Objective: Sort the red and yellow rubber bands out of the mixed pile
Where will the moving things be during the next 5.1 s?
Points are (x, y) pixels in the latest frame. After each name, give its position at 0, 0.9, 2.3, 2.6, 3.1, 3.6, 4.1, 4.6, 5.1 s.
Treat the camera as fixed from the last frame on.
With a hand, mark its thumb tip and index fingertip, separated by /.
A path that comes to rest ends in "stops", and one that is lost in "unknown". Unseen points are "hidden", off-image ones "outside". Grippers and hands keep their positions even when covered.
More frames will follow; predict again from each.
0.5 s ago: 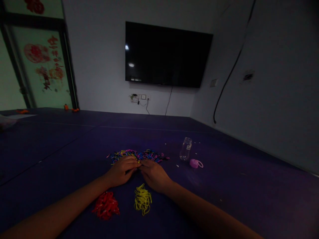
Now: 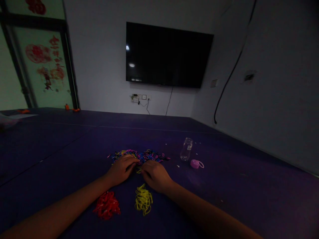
yellow rubber band: (139, 171) (137, 182) hidden hidden hidden hidden hidden hidden hidden
left hand: (135, 164)/(140, 163) (135, 166)/(140, 165) (127, 155)/(130, 154) (130, 159)/(134, 157) (134, 163)/(137, 159) (132, 161)/(134, 161) (129, 158)/(133, 158) (129, 160)/(133, 161) (132, 162)/(135, 165)
right hand: (142, 172)/(140, 175) (141, 177)/(134, 177) (147, 172)/(140, 169) stops

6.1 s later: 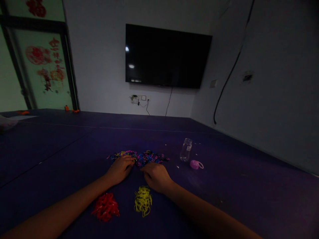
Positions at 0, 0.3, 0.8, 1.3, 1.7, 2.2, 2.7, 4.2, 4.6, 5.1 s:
yellow rubber band: hidden hidden hidden hidden hidden hidden (135, 160) (140, 163) (142, 166) (144, 167)
left hand: (133, 165)/(137, 166) (133, 166)/(137, 167) (133, 164)/(136, 166) (132, 164)/(136, 166) (131, 164)/(136, 164) (132, 165)/(138, 164) (132, 166)/(137, 168) (136, 169)/(143, 172) (134, 171)/(145, 173) (134, 170)/(146, 169)
right hand: (146, 174)/(139, 172) (146, 174)/(139, 172) (146, 174)/(139, 172) (146, 174)/(140, 172) (146, 174)/(140, 172) (146, 174)/(139, 172) (146, 174)/(140, 172) (144, 170)/(140, 163) (144, 169)/(140, 169) (146, 168)/(142, 169)

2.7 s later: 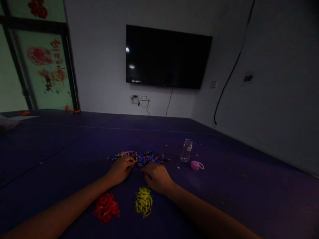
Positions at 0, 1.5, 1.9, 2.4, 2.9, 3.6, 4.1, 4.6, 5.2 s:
yellow rubber band: (136, 160) (140, 164) (142, 167) (145, 168) (145, 172) (145, 183) hidden hidden hidden
left hand: (132, 166)/(137, 168) (137, 170)/(143, 172) (134, 171)/(145, 173) (134, 170)/(146, 169) (133, 170)/(143, 171) (133, 163)/(137, 164) stops
right hand: (146, 175)/(140, 172) (144, 170)/(140, 163) (144, 169)/(141, 170) (146, 169)/(142, 170) (149, 173)/(139, 170) (148, 173)/(140, 173) (145, 175)/(136, 175) (145, 181)/(135, 181) (145, 179)/(137, 177)

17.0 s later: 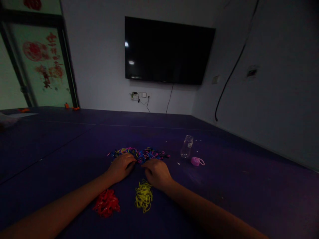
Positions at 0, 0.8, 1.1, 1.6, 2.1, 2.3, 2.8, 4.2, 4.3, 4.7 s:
yellow rubber band: hidden hidden hidden hidden hidden hidden (140, 159) (144, 178) (143, 180) (143, 182)
left hand: (135, 163)/(137, 166) (135, 164)/(140, 159) (135, 165)/(139, 159) (135, 164)/(139, 159) (133, 161)/(139, 156) (133, 161)/(138, 155) (135, 165)/(143, 166) (122, 147)/(125, 148) (119, 147)/(123, 148) (120, 148)/(123, 151)
right hand: (147, 169)/(141, 169) (150, 167)/(145, 167) (148, 170)/(141, 168) (149, 169)/(142, 168) (149, 168)/(143, 169) (148, 168)/(143, 168) (148, 170)/(139, 166) (147, 174)/(142, 178) stops

